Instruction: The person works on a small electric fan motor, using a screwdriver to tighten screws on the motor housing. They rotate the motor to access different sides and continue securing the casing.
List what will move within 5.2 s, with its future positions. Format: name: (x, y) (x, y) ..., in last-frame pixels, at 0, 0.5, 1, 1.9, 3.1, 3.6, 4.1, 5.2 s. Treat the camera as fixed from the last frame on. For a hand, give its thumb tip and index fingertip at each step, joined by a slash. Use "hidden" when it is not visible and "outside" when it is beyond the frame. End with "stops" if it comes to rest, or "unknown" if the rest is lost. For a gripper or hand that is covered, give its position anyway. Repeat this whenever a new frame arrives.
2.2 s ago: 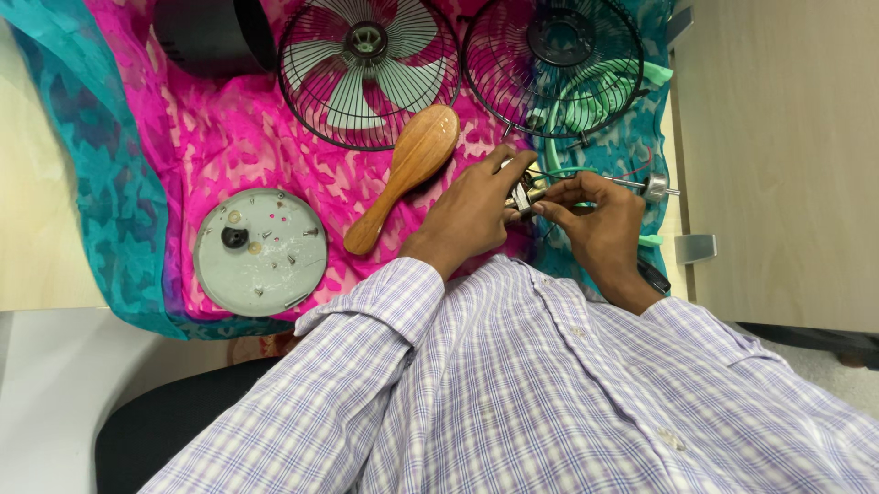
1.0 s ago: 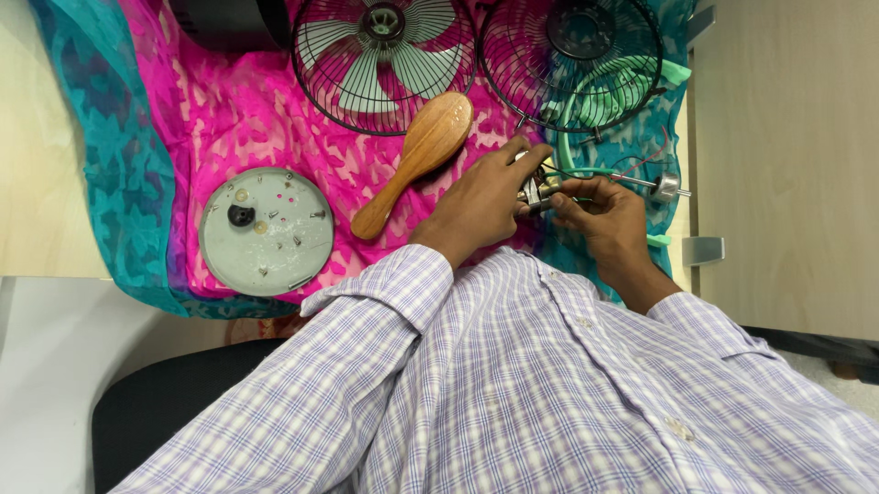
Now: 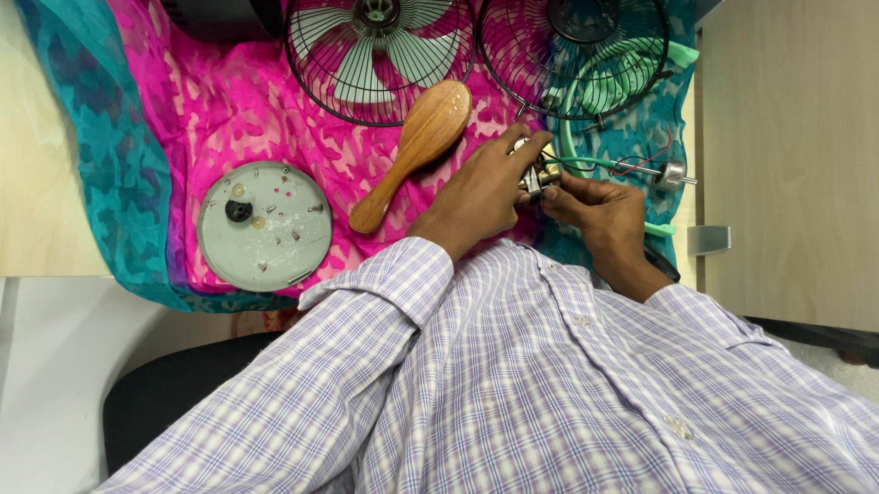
left hand: (520, 201)/(547, 133) (518, 200)/(548, 132) (517, 202)/(548, 132) (520, 199)/(549, 130) (533, 179)/(550, 143) (542, 173)/(546, 143) (530, 166)/(547, 141) (533, 170)/(548, 147)

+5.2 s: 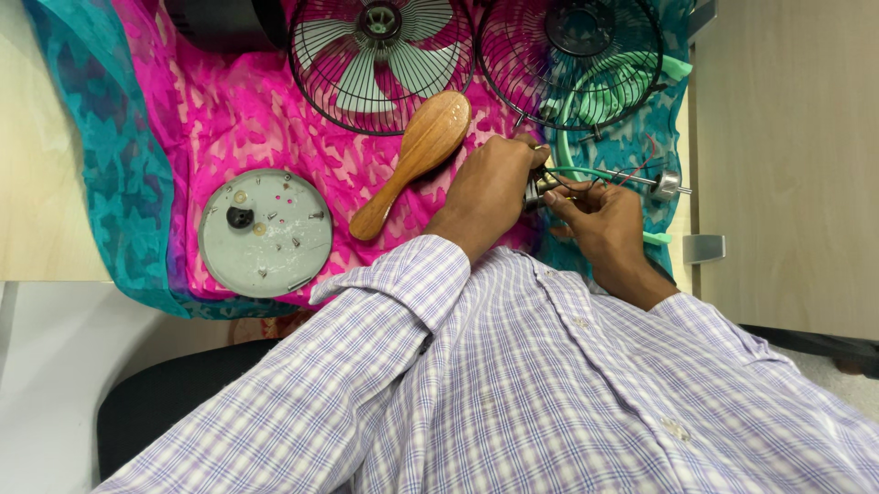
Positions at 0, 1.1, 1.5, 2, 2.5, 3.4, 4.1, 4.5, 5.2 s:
left hand: (534, 180)/(548, 158) (526, 177)/(548, 154) (524, 175)/(548, 152) (534, 179)/(547, 155) (530, 182)/(550, 153) (525, 173)/(546, 151) (520, 198)/(549, 151) (527, 200)/(547, 150) (521, 194)/(550, 149)
right hand: (550, 197)/(551, 190) (549, 202)/(556, 189) (559, 186)/(571, 176) (547, 199)/(550, 191) (543, 203)/(547, 194) (560, 205)/(567, 196) (556, 195)/(568, 185) (553, 196)/(561, 184) (558, 191)/(555, 183)

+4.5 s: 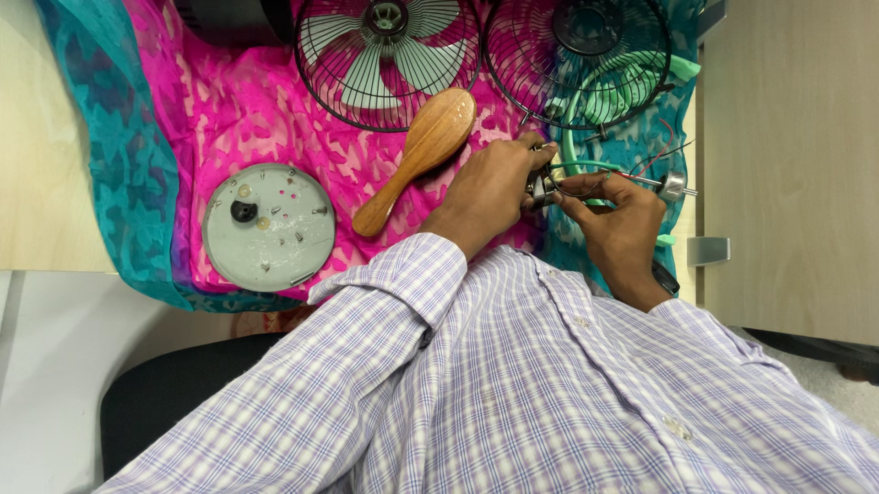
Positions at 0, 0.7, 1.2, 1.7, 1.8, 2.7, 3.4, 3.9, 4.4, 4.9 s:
right hand: (559, 197)/(567, 185) (564, 192)/(561, 184) (572, 178)/(563, 190) (572, 178)/(561, 189) (566, 196)/(563, 186) (558, 207)/(564, 189) (561, 181)/(560, 190) (560, 181)/(560, 186) (556, 196)/(561, 189) (556, 194)/(560, 187)

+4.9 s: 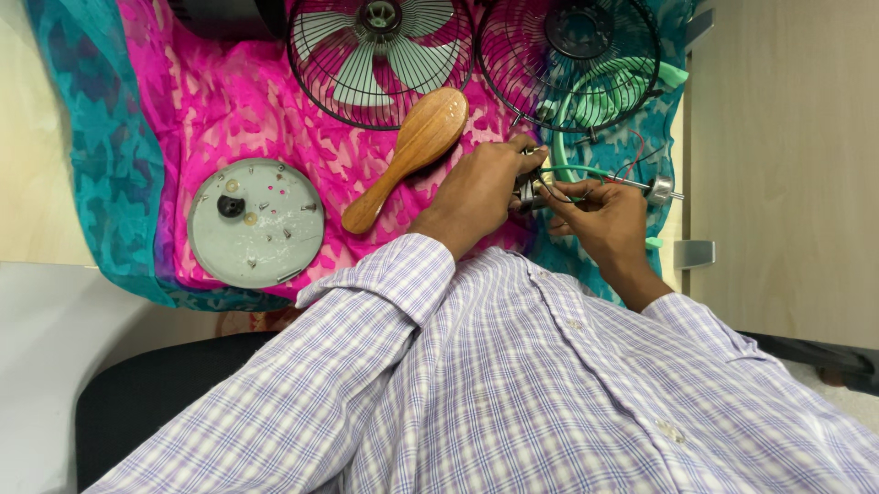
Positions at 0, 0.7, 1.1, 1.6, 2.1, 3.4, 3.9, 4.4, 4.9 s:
right hand: (547, 195)/(551, 188) (544, 199)/(552, 190) (549, 180)/(552, 188) (536, 187)/(549, 142) (536, 181)/(543, 141) (540, 175)/(539, 139) (539, 198)/(544, 142) (536, 203)/(535, 165) (538, 200)/(536, 177)

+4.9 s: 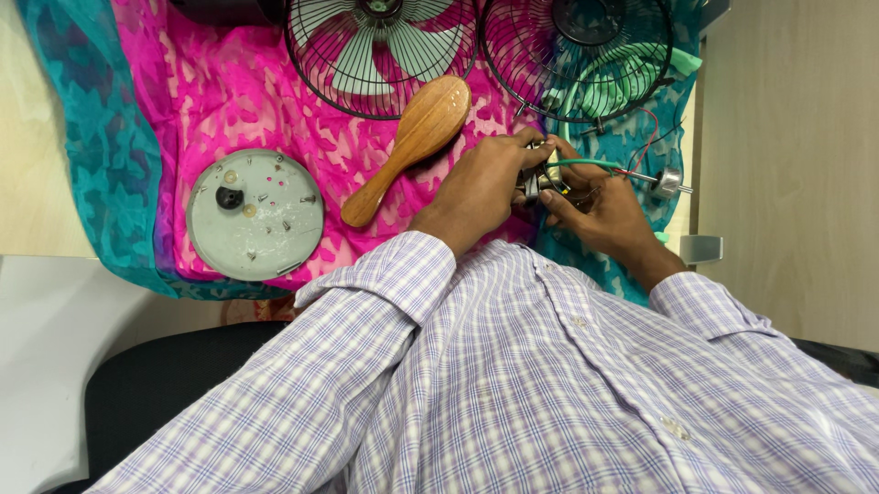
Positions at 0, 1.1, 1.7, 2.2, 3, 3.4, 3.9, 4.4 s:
left hand: (513, 193)/(550, 152) (512, 189)/(554, 148) (518, 187)/(555, 148) (510, 190)/(555, 148) (516, 195)/(558, 146) (521, 190)/(560, 145) (535, 201)/(539, 130) (538, 194)/(525, 124)
right hand: (544, 197)/(542, 173) (539, 188)/(552, 137) (543, 183)/(560, 138) (548, 188)/(557, 133) (543, 193)/(573, 141) (544, 179)/(562, 139) (563, 176)/(575, 134) (554, 182)/(552, 152)

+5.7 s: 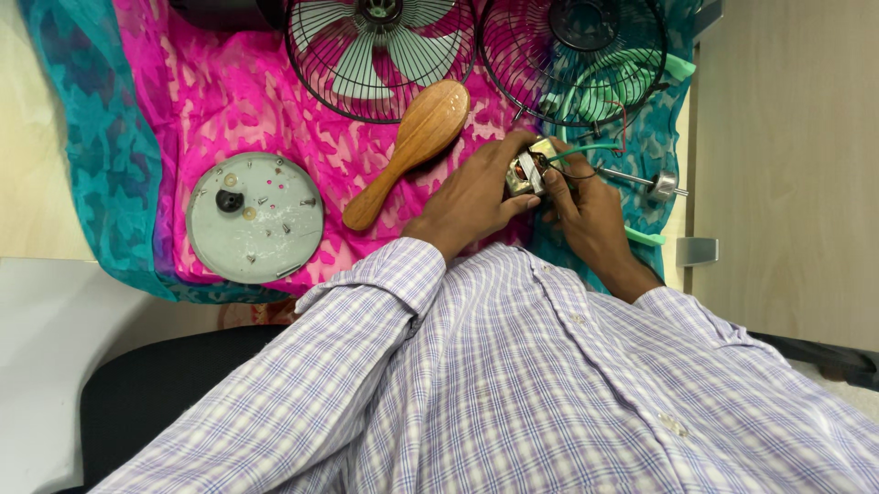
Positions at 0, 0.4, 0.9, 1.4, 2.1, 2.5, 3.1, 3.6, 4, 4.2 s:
left hand: (537, 205)/(531, 138) (538, 204)/(518, 122) (536, 207)/(517, 124) (535, 207)/(511, 133) (541, 203)/(506, 118) (537, 204)/(504, 119) (535, 203)/(505, 118) (520, 195)/(487, 117) (511, 212)/(494, 127) (519, 151)/(508, 140)
right hand: (548, 172)/(551, 146) (550, 175)/(545, 164) (551, 177)/(546, 164) (559, 187)/(551, 166) (550, 172)/(550, 166) (555, 184)/(550, 160) (547, 174)/(553, 160) (515, 181)/(544, 151) (511, 199)/(551, 149) (520, 211)/(555, 166)

